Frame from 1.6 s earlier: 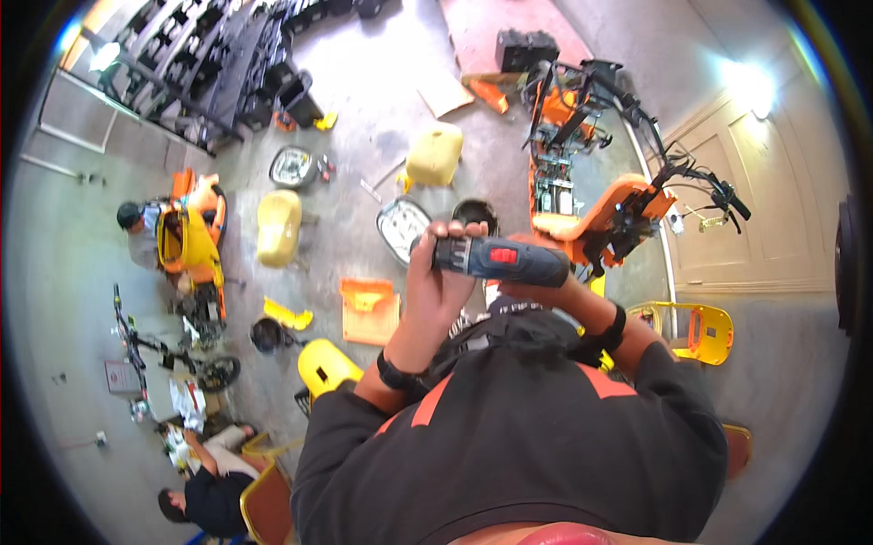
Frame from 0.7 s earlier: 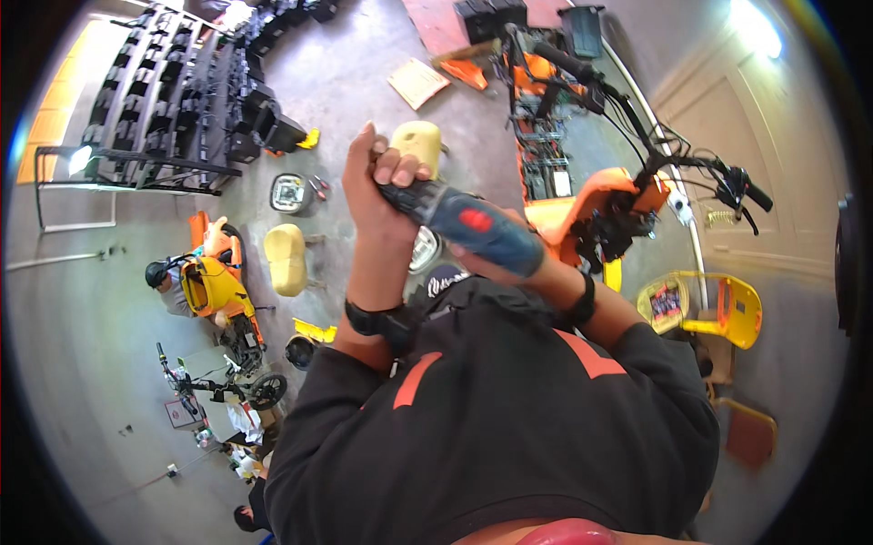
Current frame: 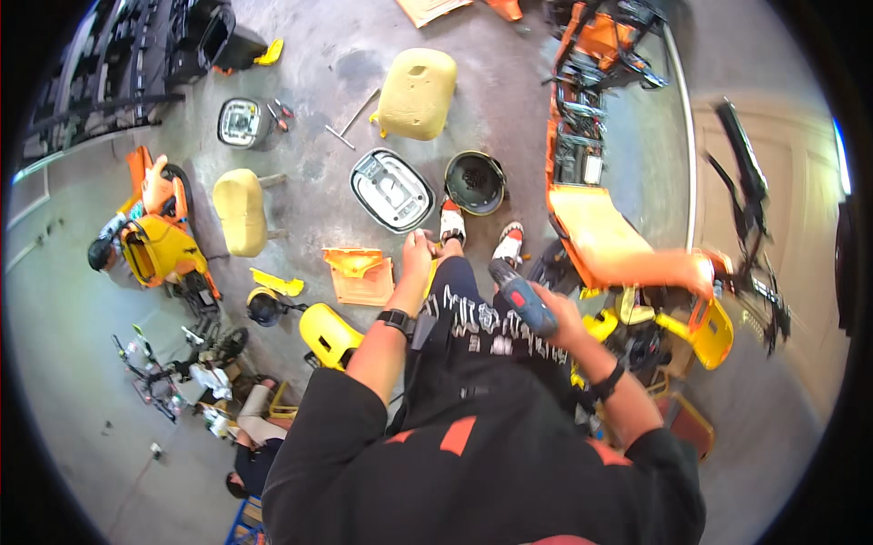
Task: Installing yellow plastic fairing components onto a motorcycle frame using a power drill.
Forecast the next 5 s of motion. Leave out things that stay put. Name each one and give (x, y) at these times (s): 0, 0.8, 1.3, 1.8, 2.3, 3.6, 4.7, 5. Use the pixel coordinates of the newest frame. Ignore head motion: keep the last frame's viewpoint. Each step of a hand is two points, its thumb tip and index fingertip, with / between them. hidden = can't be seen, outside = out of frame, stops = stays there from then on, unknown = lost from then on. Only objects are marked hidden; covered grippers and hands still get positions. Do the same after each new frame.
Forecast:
blue cordless power drill: (524, 300) (489, 260) (486, 256) (490, 256) (482, 254) (481, 263) (493, 252) (502, 252)
left hand: (420, 226)/(430, 230) (396, 194)/(390, 190) (399, 185)/(401, 187) (393, 175)/(396, 177) (439, 216)/(439, 215) (456, 223)/(462, 229) (483, 217)/(482, 231) (465, 196)/(463, 193)
right hand: (535, 317)/(529, 282) (482, 265)/(481, 263) (481, 259)/(479, 258) (482, 259)/(481, 258) (473, 259)/(472, 255) (472, 268)/(474, 263) (475, 255)/(480, 249) (494, 245)/(494, 248)

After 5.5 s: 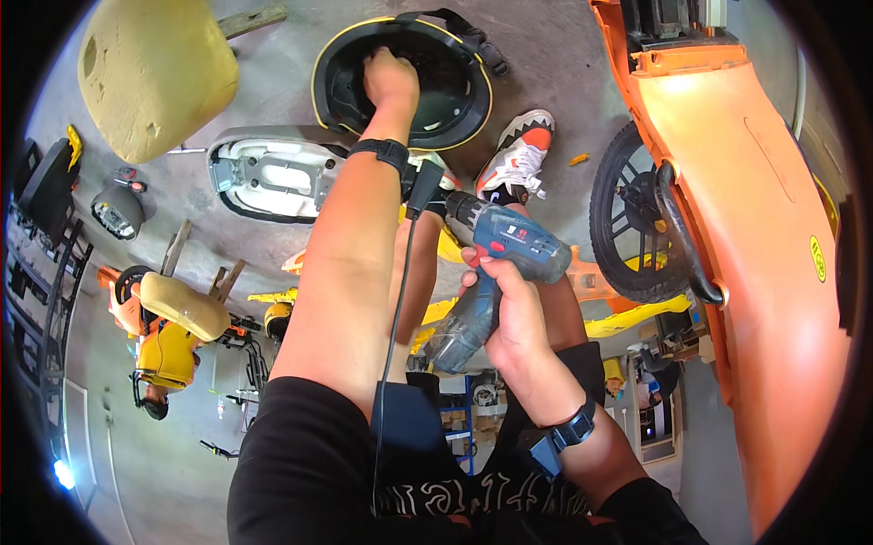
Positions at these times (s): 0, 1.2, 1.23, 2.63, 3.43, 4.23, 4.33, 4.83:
blue cordless power drill: (507, 248) (482, 270) (481, 271) (501, 260) (490, 261) (467, 281) (482, 288) (577, 203)
small black screws: hidden (404, 107) (402, 109) hidden (405, 94) (350, 169) hidden hidden
left hand: (402, 54)/(383, 49) (403, 102)/(401, 97) (402, 104)/(400, 99) (398, 73)/(382, 74) (403, 87)/(408, 96) (347, 182)/(363, 194) (361, 222)/(378, 220) (432, 375)/(447, 370)
right hand: (484, 259)/(476, 250) (462, 269)/(452, 264) (462, 270)/(452, 265) (463, 272)/(453, 264) (462, 268)/(451, 262) (471, 273)/(471, 265) (489, 280)/(488, 272) (581, 224)/(640, 145)

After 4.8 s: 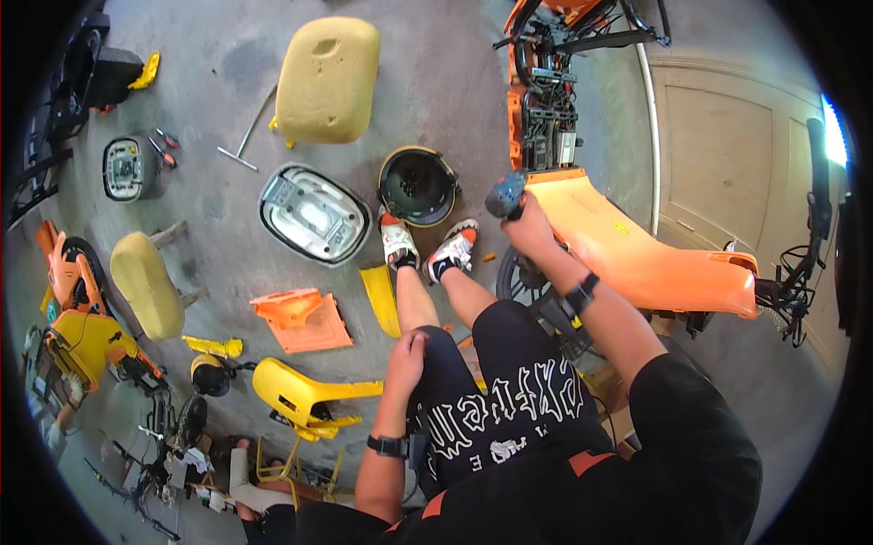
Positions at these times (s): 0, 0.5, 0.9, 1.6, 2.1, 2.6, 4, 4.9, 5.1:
blue cordless power drill: (506, 196) (555, 162) (548, 165) (596, 198) (596, 198) hidden hidden hidden hidden
left hand: (418, 335)/(424, 339) (405, 427)/(411, 429) (403, 422)/(409, 424) (359, 382)/(369, 377) (280, 255)/(289, 249) (369, 340)/(372, 328) (596, 324)/(595, 321) (520, 244)/(511, 244) (515, 240)/(504, 240)
right hand: (505, 219)/(523, 195) (548, 177)/(567, 160) (550, 174)/(560, 166) (515, 247)/(511, 238) (524, 388)/(525, 383) (498, 411)/(497, 398) (305, 359)/(303, 338) (456, 460)/(449, 453) (516, 455)/(510, 449)

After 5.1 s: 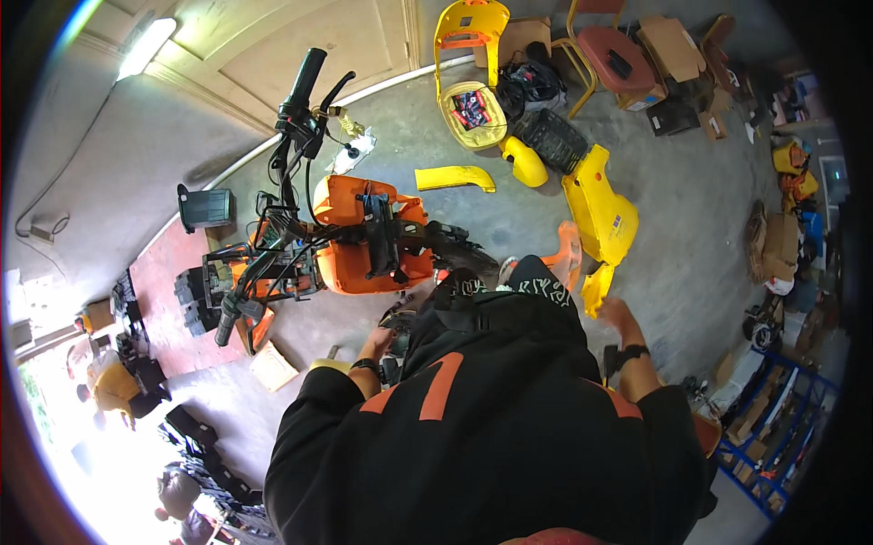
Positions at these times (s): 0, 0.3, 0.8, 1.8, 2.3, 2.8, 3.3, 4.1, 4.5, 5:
yellow front fairing with orange trim: (471, 26) (471, 26) (471, 26) (464, 41) (468, 13) outside (551, 58) (529, 232) (517, 273) (504, 272)
left hand: (394, 332)/(395, 336) (404, 332)/(407, 332) (514, 383)/(513, 381) (602, 318)/(606, 315) (610, 312)/(612, 311) (512, 297)/(512, 298) (539, 286)/(542, 283) (530, 298)/(536, 290) (535, 279)/(544, 267) (494, 286)/(514, 277)
right hand: (603, 302)/(598, 303) (616, 137)/(609, 139) (506, 25)/(506, 14) (478, 30)/(473, 25) outside outside outside (534, 174)/(525, 177) (510, 226)/(504, 228) (500, 259)/(499, 261)

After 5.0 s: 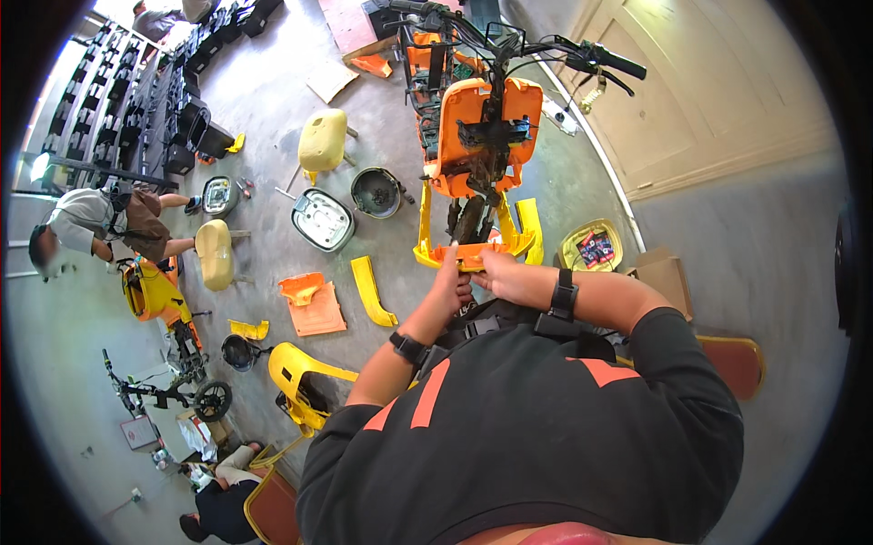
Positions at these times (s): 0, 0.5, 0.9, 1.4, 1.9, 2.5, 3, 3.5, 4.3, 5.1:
yellow front fairing with orange trim: (471, 253) (486, 244) (481, 268) (453, 334) (414, 387) (478, 360) (506, 348) (557, 252) (548, 149) (501, 205)
black headlight unit: (492, 134) (484, 136) (486, 133) (550, 109) outside outside outside outside (696, 5) (491, 134)
left hand: (456, 245)/(466, 266) (465, 263)/(466, 272) (465, 293)/(470, 301) (421, 372)/(428, 375) (383, 465)/(373, 444) (402, 445)/(415, 440) (420, 426)/(432, 435) (464, 300)/(459, 324) (488, 188)/(485, 216) (464, 261)/(465, 261)
right hand: (481, 252)/(477, 254) (509, 154)/(508, 137) (505, 146)/(503, 125) (567, 125)/(552, 106) (707, 16)/outside outside outside outside (734, 23)/outside (507, 143)/(506, 119)

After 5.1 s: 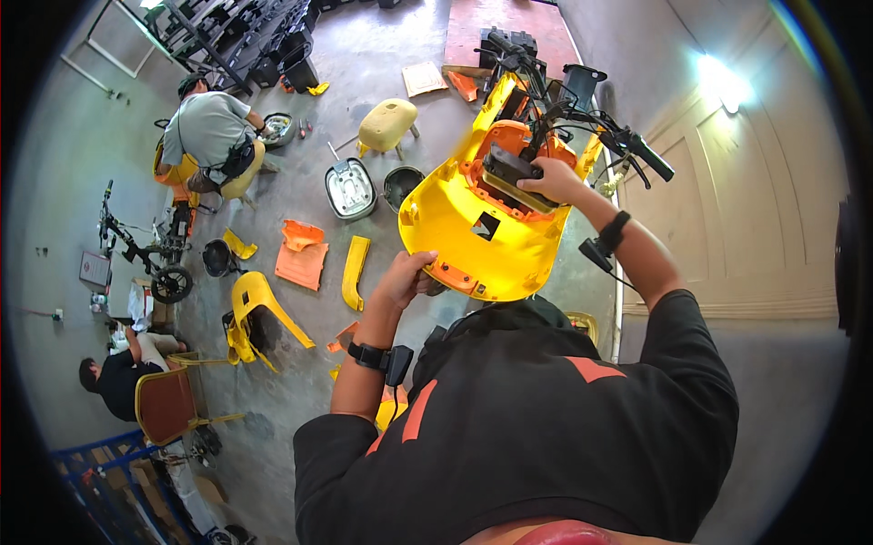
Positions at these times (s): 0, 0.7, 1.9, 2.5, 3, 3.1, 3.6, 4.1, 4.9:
yellow front fairing with orange trim: (486, 226) (474, 217) (475, 216) (480, 206) (473, 210) (473, 209) (473, 196) (486, 190) (495, 192)
black headlight unit: (513, 173) (494, 201) (506, 183) (506, 182) (504, 187) (502, 187) (499, 179) (507, 187) (507, 186)
left hand: (432, 254)/(434, 257) (415, 244)/(417, 239) (396, 235)/(400, 241) (402, 223)/(405, 222) (393, 226)/(397, 225) (392, 223)/(395, 222) (398, 210)/(403, 212) (438, 191)/(442, 204) (448, 198)/(453, 202)
right hand: (521, 186)/(534, 169) (494, 208)/(507, 203) (492, 175)/(498, 179) (499, 178)/(500, 178) (498, 178)/(499, 182) (500, 181)/(499, 187) (500, 183)/(494, 185) (503, 178)/(503, 191) (503, 170)/(502, 191)

